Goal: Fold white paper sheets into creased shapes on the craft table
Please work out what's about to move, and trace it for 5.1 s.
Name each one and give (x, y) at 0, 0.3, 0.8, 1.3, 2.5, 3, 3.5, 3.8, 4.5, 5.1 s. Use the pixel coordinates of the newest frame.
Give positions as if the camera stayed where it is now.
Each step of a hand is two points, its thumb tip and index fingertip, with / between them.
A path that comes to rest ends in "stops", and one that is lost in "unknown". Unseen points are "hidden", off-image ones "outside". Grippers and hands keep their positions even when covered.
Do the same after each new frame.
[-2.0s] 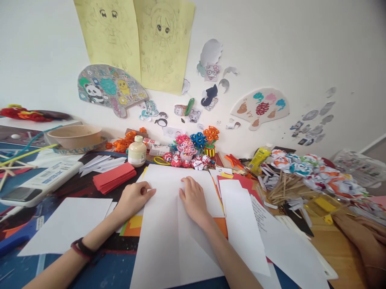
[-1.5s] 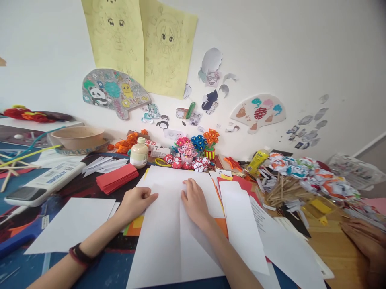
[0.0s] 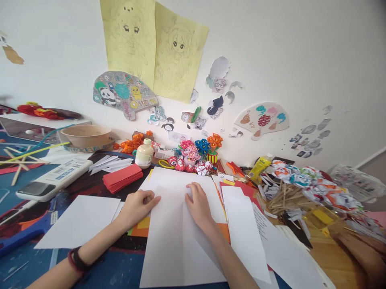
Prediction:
creased white paper sheet: (182, 230) (181, 229) (180, 223) (181, 223) (182, 219) (182, 217) (182, 219) (183, 219) (182, 217) (182, 214)
right hand: (190, 194)/(187, 187) (191, 197)/(185, 193) (184, 200)/(179, 189) unknown

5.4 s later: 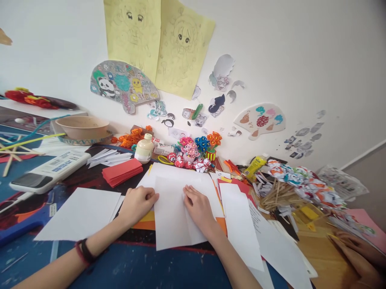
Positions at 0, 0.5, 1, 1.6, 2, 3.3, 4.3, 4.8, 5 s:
creased white paper sheet: (182, 209) (182, 209) (184, 207) (183, 205) (183, 204) (182, 200) stops

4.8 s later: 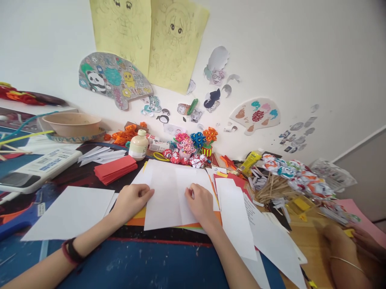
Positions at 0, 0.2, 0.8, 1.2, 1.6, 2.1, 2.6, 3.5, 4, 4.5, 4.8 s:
creased white paper sheet: (176, 195) (175, 195) (174, 191) (175, 193) (175, 192) (174, 192) (172, 189) stops
left hand: (153, 190)/(141, 199) (154, 190)/(142, 200) (155, 193)/(142, 203) (157, 196)/(142, 206) (154, 199)/(140, 207) (154, 199)/(142, 210) (156, 195)/(143, 207) (157, 196)/(142, 207) (154, 200)/(140, 209) (156, 199)/(140, 209) (153, 201)/(141, 210)

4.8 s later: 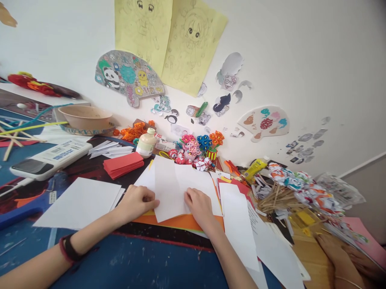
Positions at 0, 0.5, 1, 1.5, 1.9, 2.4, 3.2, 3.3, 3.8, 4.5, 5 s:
creased white paper sheet: (176, 189) (177, 188) (177, 188) (177, 188) (175, 189) (175, 189) (171, 193) (171, 193) (171, 193) (167, 197) (171, 192)
left hand: (159, 200)/(146, 208) (158, 201)/(147, 209) (160, 200)/(147, 210) (160, 200)/(147, 211) (160, 202)/(149, 213) (160, 202)/(149, 215) (160, 205)/(147, 215) (160, 205)/(148, 215) (161, 205)/(148, 214) (159, 207)/(142, 216) (161, 204)/(147, 210)
right hand: (188, 194)/(190, 201) (188, 194)/(190, 200) (189, 194)/(190, 201) (188, 199)/(191, 204) (188, 199)/(190, 204) (188, 199)/(190, 203) (189, 209)/(190, 207) (189, 209)/(190, 207) (190, 211)/(191, 207) (190, 212)/(191, 209) (192, 199)/(188, 203)

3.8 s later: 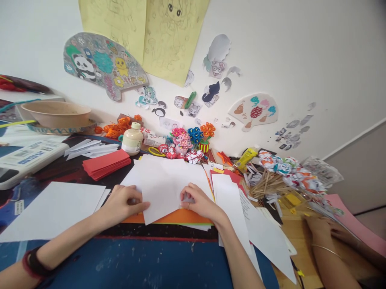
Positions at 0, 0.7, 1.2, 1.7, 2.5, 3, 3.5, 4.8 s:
creased white paper sheet: (160, 189) (156, 194) (160, 189) (156, 202) (162, 190) (169, 192) (158, 196) (163, 180)
right hand: (181, 205)/(182, 202) (182, 206)/(183, 203) (183, 193)/(179, 198) (177, 206)/(179, 211) (181, 188)/(175, 184) (185, 186)/(177, 178) (177, 191)/(173, 197) (179, 181)/(177, 190)

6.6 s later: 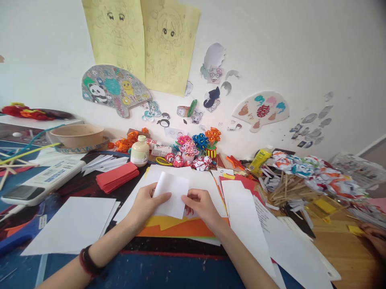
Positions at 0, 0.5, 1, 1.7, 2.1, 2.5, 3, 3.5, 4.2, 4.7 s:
creased white paper sheet: (171, 195) (172, 198) (172, 200) (168, 203) (166, 206) (164, 210) (168, 205) (174, 196) (176, 193) (176, 193)
left hand: (173, 192)/(172, 191) (170, 192)/(166, 197) (166, 190)/(157, 200) (161, 187)/(156, 196) (157, 184)/(154, 193) (155, 183)/(150, 195) (158, 186)/(147, 200) (161, 189)/(150, 203) (163, 192)/(157, 205) (159, 191)/(158, 198)
right hand: (183, 196)/(185, 204) (184, 198)/(188, 207) (184, 199)/(189, 208) (180, 204)/(186, 212) (178, 207)/(184, 215) (177, 210)/(182, 218) (181, 204)/(187, 212) (186, 198)/(191, 208) stops

